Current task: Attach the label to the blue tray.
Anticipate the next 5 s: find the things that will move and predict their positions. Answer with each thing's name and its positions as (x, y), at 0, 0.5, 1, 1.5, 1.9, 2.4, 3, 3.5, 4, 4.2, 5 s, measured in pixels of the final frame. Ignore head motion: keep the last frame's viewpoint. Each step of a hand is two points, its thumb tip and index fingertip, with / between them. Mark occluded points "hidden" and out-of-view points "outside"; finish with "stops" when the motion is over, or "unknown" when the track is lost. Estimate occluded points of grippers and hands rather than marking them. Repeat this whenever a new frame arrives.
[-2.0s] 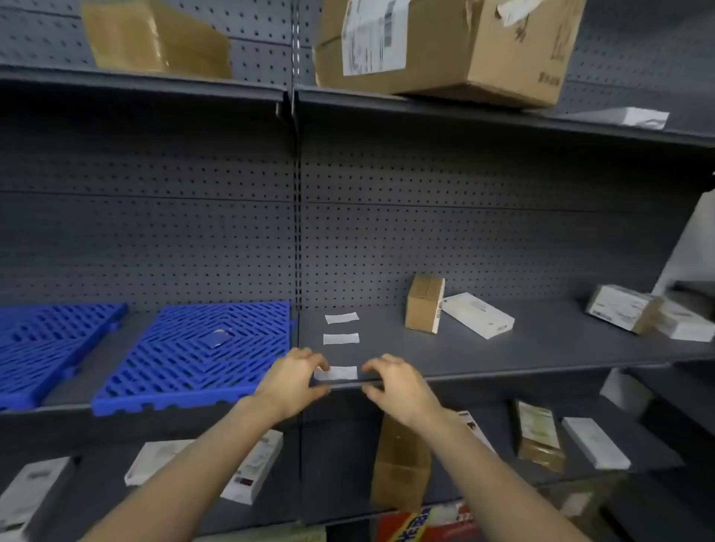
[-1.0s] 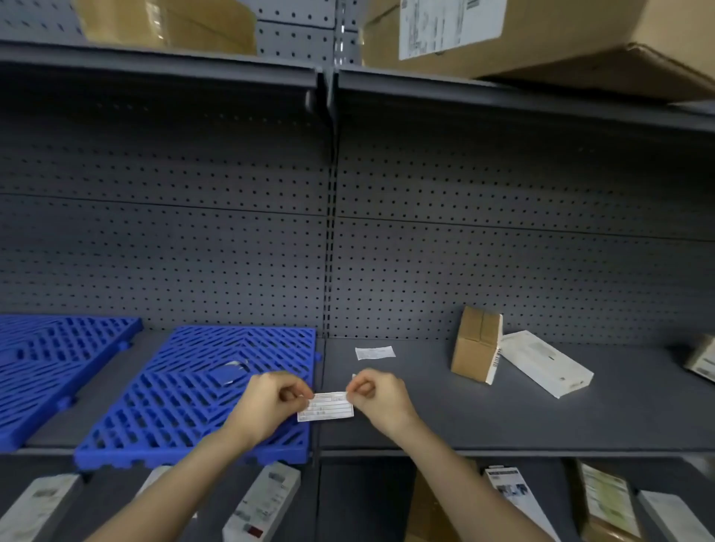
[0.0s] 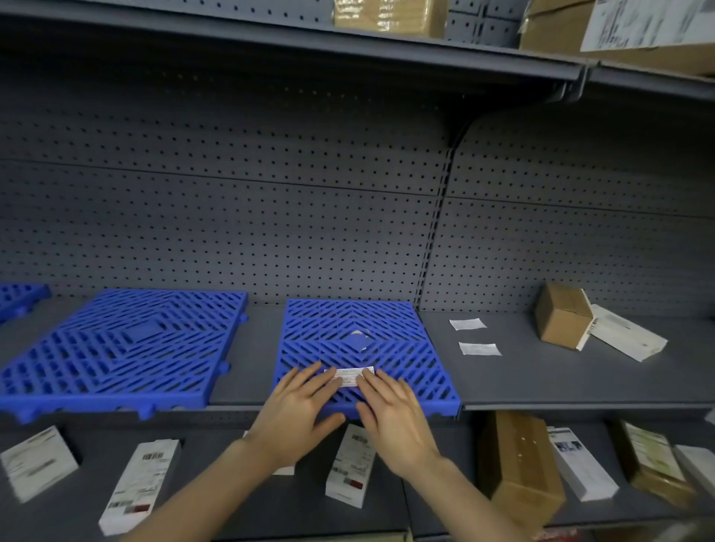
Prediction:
white paper label: (479, 349) (479, 349) (482, 350) (459, 340) (344, 328) (119, 366) (119, 371) (106, 366) stops
left hand: (343, 410)/(335, 390) (419, 364)/(412, 353) (474, 345)/(471, 336) (449, 354)/(456, 344) (330, 342)/(334, 335) (69, 378)/(82, 371) (68, 378)/(83, 369) (39, 417)/(77, 388) (154, 363)/(179, 342) (270, 364)/(284, 347) (467, 327)/(465, 321)
right hand: (358, 401)/(360, 387) (467, 369)/(466, 354) (507, 344)/(503, 329) (482, 335)/(485, 334) (368, 331)/(370, 330) (143, 360)/(137, 356) (130, 367)/(129, 362) (39, 401)/(113, 363) (195, 381)/(222, 365) (315, 389)/(329, 369) (505, 353)/(505, 340)

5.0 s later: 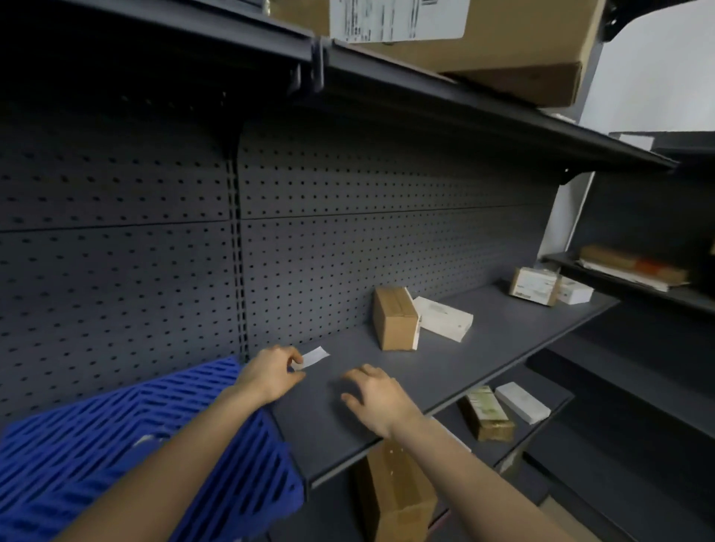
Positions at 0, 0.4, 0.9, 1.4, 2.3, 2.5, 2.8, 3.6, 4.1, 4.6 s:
white paper label: (312, 358) (308, 360) (301, 368) (91, 505) hidden hidden hidden hidden hidden hidden
left hand: (302, 370)/(300, 361) (301, 360)/(299, 350) (299, 379)/(304, 369) outside/(61, 535) unknown
right hand: (344, 391)/(344, 372) (340, 370)/(337, 354) (325, 365)/(315, 358) (139, 476)/(126, 471) unknown

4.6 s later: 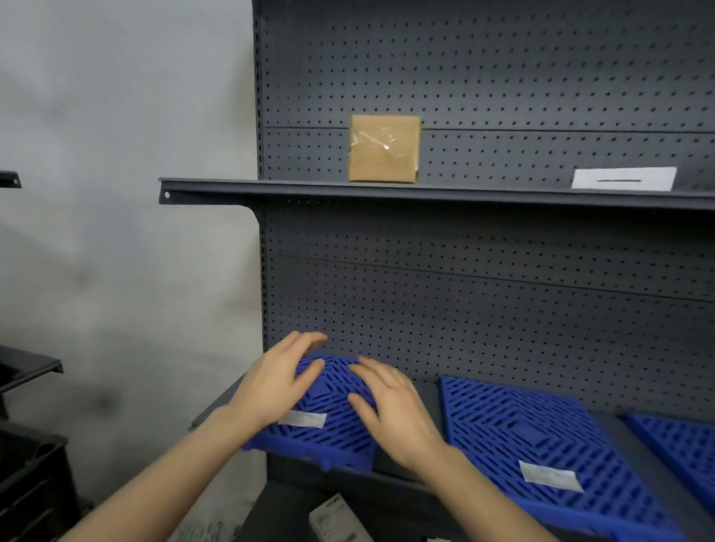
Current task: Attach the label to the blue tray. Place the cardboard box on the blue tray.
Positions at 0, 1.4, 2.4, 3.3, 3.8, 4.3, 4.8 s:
small taped cardboard box: (384, 149) (430, 145) outside (698, 431) (690, 432) stops
left hand: (325, 361)/(328, 338) (436, 192)/(424, 95) outside outside outside outside outside
right hand: (349, 391)/(348, 357) (455, 180)/(485, 85) outside outside outside outside outside

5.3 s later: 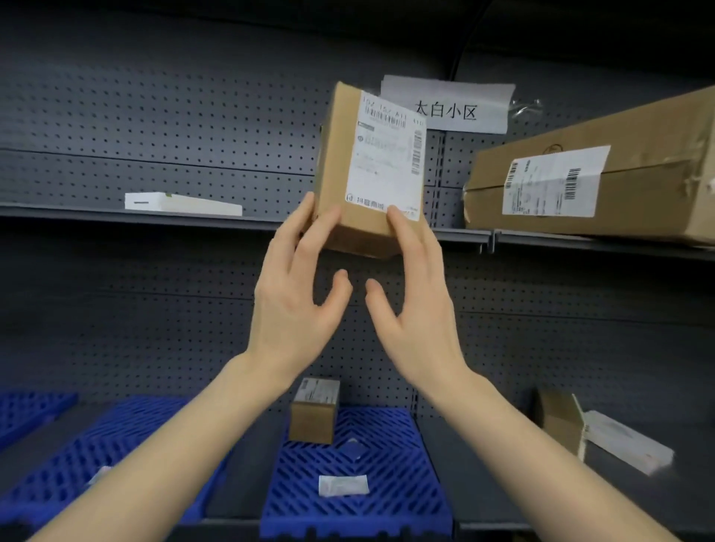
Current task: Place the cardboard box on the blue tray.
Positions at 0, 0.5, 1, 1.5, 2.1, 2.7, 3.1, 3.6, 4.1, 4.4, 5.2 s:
cardboard box with large shipping label: (372, 170) (341, 327) (326, 375) (327, 374) (319, 369) stops
cardboard box with center seam: (560, 422) (560, 422) (560, 422) (560, 422) (560, 422) (560, 422) (558, 422) (508, 402) (387, 421) (360, 410) (361, 406)
left hand: (340, 268)/(329, 208) (305, 415)/(309, 363) (297, 396)/(303, 357) (299, 390)/(302, 348) (475, 447)/(483, 426) (591, 441)/(576, 406) (566, 434)/(559, 406) (529, 428)/(515, 396) (397, 443)/(394, 409) (363, 442)/(360, 401) (477, 430)/(482, 418)
right hand: (370, 280)/(391, 210) (341, 408)/(349, 352) (322, 397)/(329, 357) (332, 399)/(348, 354) (520, 464)/(511, 440) (619, 457)/(622, 422) (585, 437)/(585, 411) (543, 430)/(536, 398) (416, 444)/(413, 408) (373, 434)/(380, 395) (489, 422)/(479, 417)

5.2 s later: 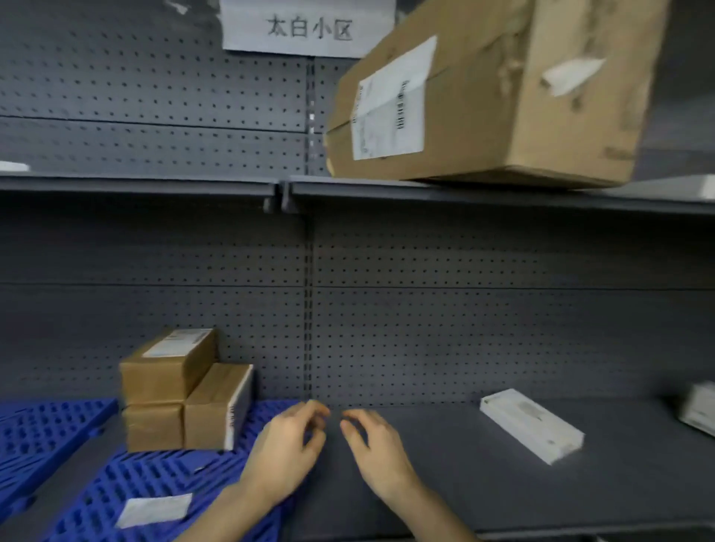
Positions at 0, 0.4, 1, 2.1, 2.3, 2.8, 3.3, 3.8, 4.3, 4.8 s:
small cardboard box with barcode label: (699, 407) (699, 407) (699, 407) (711, 392) (692, 393) (561, 432) (332, 448) (236, 366) (204, 352) (186, 357)
left hand: (318, 434)/(330, 418) (602, 430)/(621, 421) outside outside (708, 414)/(698, 374) (566, 468)/(565, 410) (319, 480)/(314, 422) (223, 380)/(217, 342) (194, 384)/(190, 329) (134, 411)/(145, 351)
right hand: (341, 422)/(340, 413) (633, 429)/(614, 427) outside outside (714, 410)/(705, 372) (575, 451)/(561, 389) (344, 489)/(340, 411) (247, 397)/(250, 341) (219, 381)/(229, 322) (208, 397)/(217, 335)

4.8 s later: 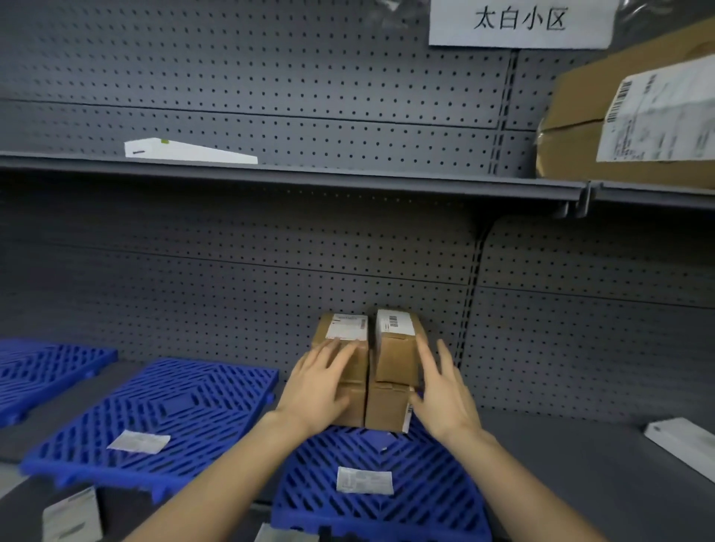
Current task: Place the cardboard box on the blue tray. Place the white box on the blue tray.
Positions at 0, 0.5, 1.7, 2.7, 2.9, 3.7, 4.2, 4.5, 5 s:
small cardboard box with barcode label: (399, 346) (520, 433) stops
flat white box: (189, 152) (189, 152) (179, 161) (207, 160) (164, 146) (123, 323) (162, 370) (176, 380) (183, 378)
left hand: (348, 390)/(356, 336) (283, 429)/(292, 383) (15, 137)/(30, 98) (77, 136)/(99, 115) (1, 127)/outside outside (68, 406)/(88, 376) (99, 405)/(117, 378) (118, 411)/(133, 376)
right hand: (412, 387)/(423, 329) (368, 444)/(374, 385) (42, 147)/(73, 110) (88, 136)/(121, 117) (2, 130)/(32, 87) outside (97, 405)/(116, 369) (123, 404)/(142, 373) (130, 408)/(161, 375)

